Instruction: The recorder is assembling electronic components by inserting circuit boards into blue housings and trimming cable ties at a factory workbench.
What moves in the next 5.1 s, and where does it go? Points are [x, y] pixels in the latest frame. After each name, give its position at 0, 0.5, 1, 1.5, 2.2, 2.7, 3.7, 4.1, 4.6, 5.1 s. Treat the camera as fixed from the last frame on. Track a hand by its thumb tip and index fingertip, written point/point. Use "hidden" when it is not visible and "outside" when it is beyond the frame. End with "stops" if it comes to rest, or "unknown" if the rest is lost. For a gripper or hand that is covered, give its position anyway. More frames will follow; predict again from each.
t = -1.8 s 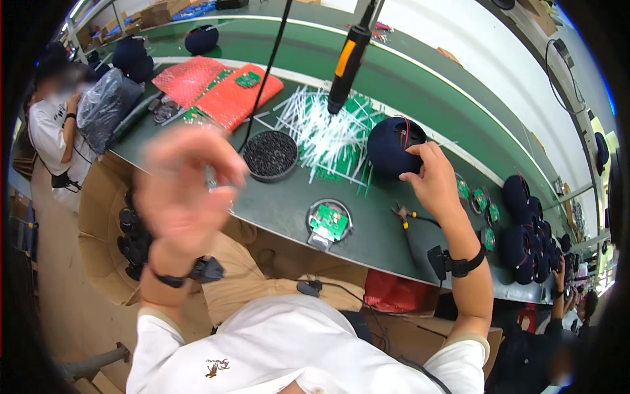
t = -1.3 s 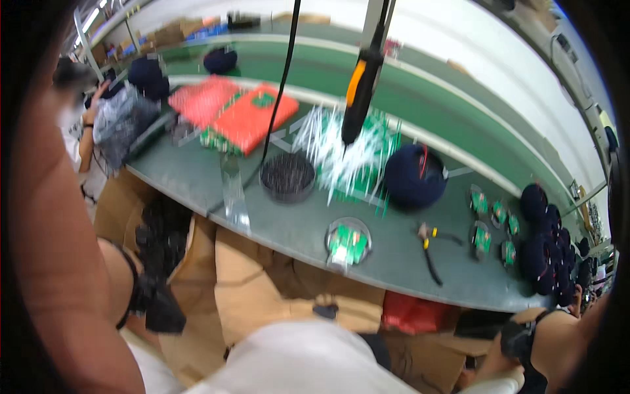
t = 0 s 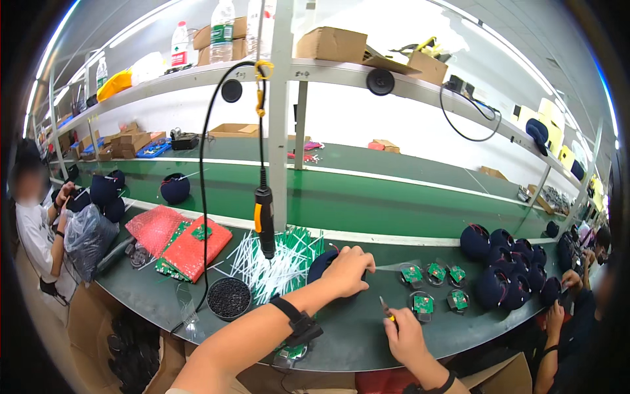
dark blue round housing: [332, 272] [335, 281] [340, 281] [340, 281] [371, 209] [390, 208] stops
dark blue round housing: [175, 188] [175, 188] [175, 188] [175, 188] [175, 188] [175, 188] [202, 195] [161, 196] [289, 321] [327, 307]
yellow and black cutting pliers: [390, 315] [375, 285] [379, 286] [376, 310] [381, 315] stops
white cable tie tail: [397, 266] [390, 257] [390, 239] hidden hidden hidden hidden hidden hidden hidden
white cable tie tail: [199, 174] [199, 174] [199, 174] [199, 174] [199, 174] [199, 174] [215, 178] [161, 160] [349, 321] [379, 301]
left hand: [364, 285]/[369, 267] [363, 289]/[369, 267] [363, 257]/[359, 256] [282, 288]/[281, 284] [262, 334]/[262, 327] [203, 291]/[207, 288] [189, 212]/[190, 194] [150, 224]/[141, 208] [260, 355]/[257, 340] [314, 322]/[318, 308]
right hand: [384, 325]/[387, 312] [375, 292]/[377, 282] [372, 292]/[383, 291] [366, 312]/[373, 284] [374, 221]/[386, 204] [346, 260]/[358, 246] [330, 258]/[346, 247] [329, 257]/[344, 246] [336, 302]/[333, 286] [359, 303]/[360, 295]

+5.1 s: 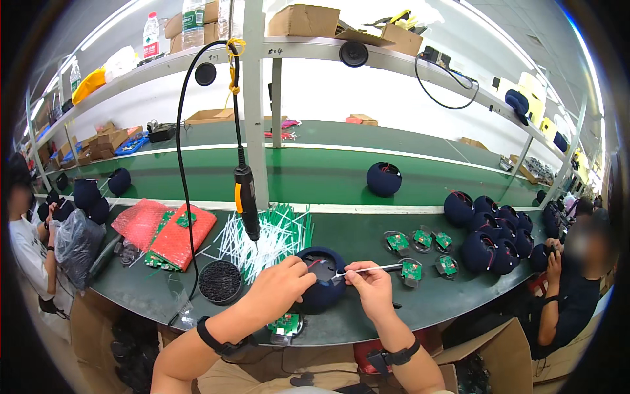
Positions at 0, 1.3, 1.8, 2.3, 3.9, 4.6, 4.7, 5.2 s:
dark blue round housing: [317, 279] [313, 280] [314, 284] [316, 284] [316, 284] [325, 240] [344, 193] [358, 180]
yellow and black cutting pliers: [371, 285] [371, 285] [386, 289] [373, 309] [371, 287] stops
white cable tie tail: [368, 269] [374, 292] [369, 275] [371, 273] [369, 260] [237, 276] [245, 284] [241, 294]
left hand: [306, 297]/[308, 282] [335, 301]/[335, 287] [335, 283]/[336, 279] [335, 296]/[348, 278] [338, 270]/[336, 267] [236, 306]/[236, 308] [245, 307]/[243, 307] [250, 306]/[249, 305]
right hand: [348, 274]/[348, 265] [381, 294]/[389, 288] [390, 295]/[391, 292] [370, 319]/[374, 305] [367, 298]/[381, 279] [329, 265]/[339, 240] [342, 213]/[356, 193] [335, 198]/[338, 181]

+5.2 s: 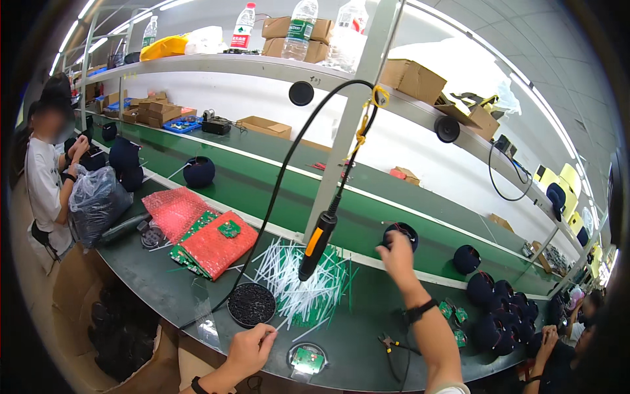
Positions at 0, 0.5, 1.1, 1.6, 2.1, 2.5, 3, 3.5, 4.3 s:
dark blue round housing: [400, 239] [420, 247] stops
dark blue round housing: [199, 172] [199, 172] [199, 172] [199, 172] [199, 172] [255, 184] [234, 171] [278, 232] [390, 356]
white cable tie tail: [280, 326] [300, 333] hidden hidden hidden hidden hidden hidden hidden
white cable tie tail: [177, 171] [177, 171] [177, 171] [177, 171] [225, 178] [244, 181] hidden hidden [420, 393]
left hand: [274, 335]/[272, 333] [277, 347]/[280, 342] [284, 347]/[285, 341] [189, 199]/[184, 196] [204, 187]/[195, 185] [216, 190]/[213, 186] [206, 182]/[207, 167] unknown
right hand: [379, 253]/[387, 238] [299, 331]/[295, 329] [360, 260]/[360, 268] [360, 264]/[362, 274] [359, 269]/[361, 278] [352, 265]/[351, 277] [350, 262]/[348, 272] [351, 265]/[351, 267] [376, 368]/[376, 363]

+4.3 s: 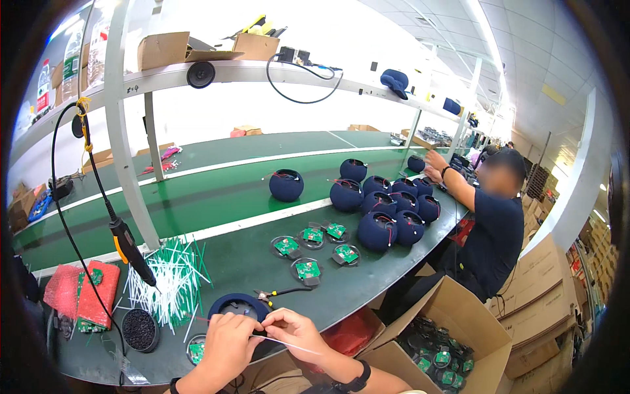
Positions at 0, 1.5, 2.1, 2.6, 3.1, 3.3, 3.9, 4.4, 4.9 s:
dark blue round housing: [238, 319] [232, 314] [233, 314] [233, 317] [227, 315] [227, 315] [226, 233] [240, 226] [242, 228]
yellow and black cutting pliers: [267, 297] [296, 334] [283, 330] [280, 330] [278, 304] stops
white cable tie tail: [290, 345] [291, 304] [294, 305] [288, 297] [243, 280] [161, 295] hidden hidden hidden
left hand: [261, 340]/[257, 328] [267, 333]/[261, 313] [268, 332]/[261, 312] [263, 315]/[259, 314] [218, 309]/[215, 306] [171, 312]/[169, 312] [173, 321]/[170, 320] stops
right hand: [267, 329]/[263, 324] [299, 342]/[295, 317] [284, 338]/[277, 320] [276, 336]/[279, 321] [278, 313]/[281, 291] [260, 328]/[253, 297] [238, 256]/[242, 232] [249, 245]/[251, 223] [248, 244]/[252, 223]

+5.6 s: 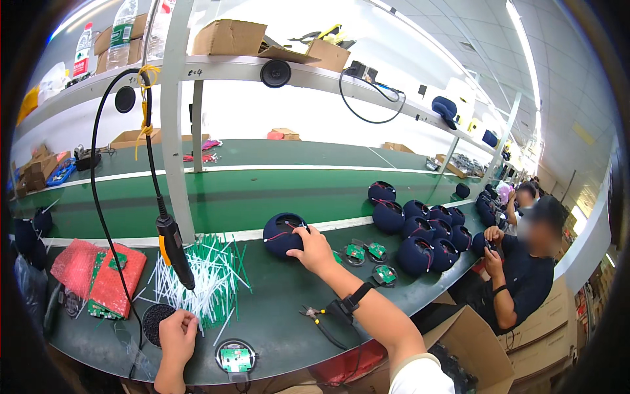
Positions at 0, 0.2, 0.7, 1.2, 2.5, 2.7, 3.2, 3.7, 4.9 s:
dark blue round housing: [285, 235] [285, 235] [285, 235] [285, 235] [341, 215] [348, 215] [358, 217] stops
left hand: [194, 320]/[192, 321] [194, 319]/[191, 321] [192, 319]/[190, 320] [191, 320]/[190, 321] [195, 320]/[192, 322] [195, 320]/[192, 321] [194, 320]/[192, 321] [197, 323]/[195, 323] [262, 372]/[261, 367]
right hand: [289, 253]/[295, 231] [288, 253]/[295, 231] [287, 253]/[295, 231] [287, 254]/[295, 232] [338, 227]/[350, 211] [346, 225]/[358, 211] [357, 227]/[367, 212] [302, 342]/[308, 329] [271, 349]/[268, 349]

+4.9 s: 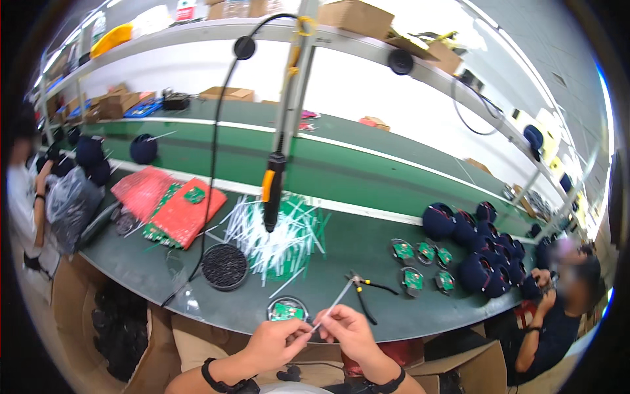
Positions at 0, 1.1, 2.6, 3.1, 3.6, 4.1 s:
dark blue round housing: [144, 149] [144, 149] [132, 164] [319, 271] [312, 266] [314, 267]
white cable tie tail: [163, 135] [163, 135] [130, 117] [375, 269] [377, 260] [371, 280]
left hand: [307, 336]/[308, 331] [267, 308]/[266, 304] [133, 193]/[122, 181] [312, 307]/[319, 286] [338, 278]/[336, 270] [333, 288]/[338, 275]
right hand: [324, 316]/[321, 316] [333, 308]/[337, 305] [318, 321]/[321, 318] [347, 291]/[355, 275] [349, 270]/[345, 273] [358, 302]/[372, 291]

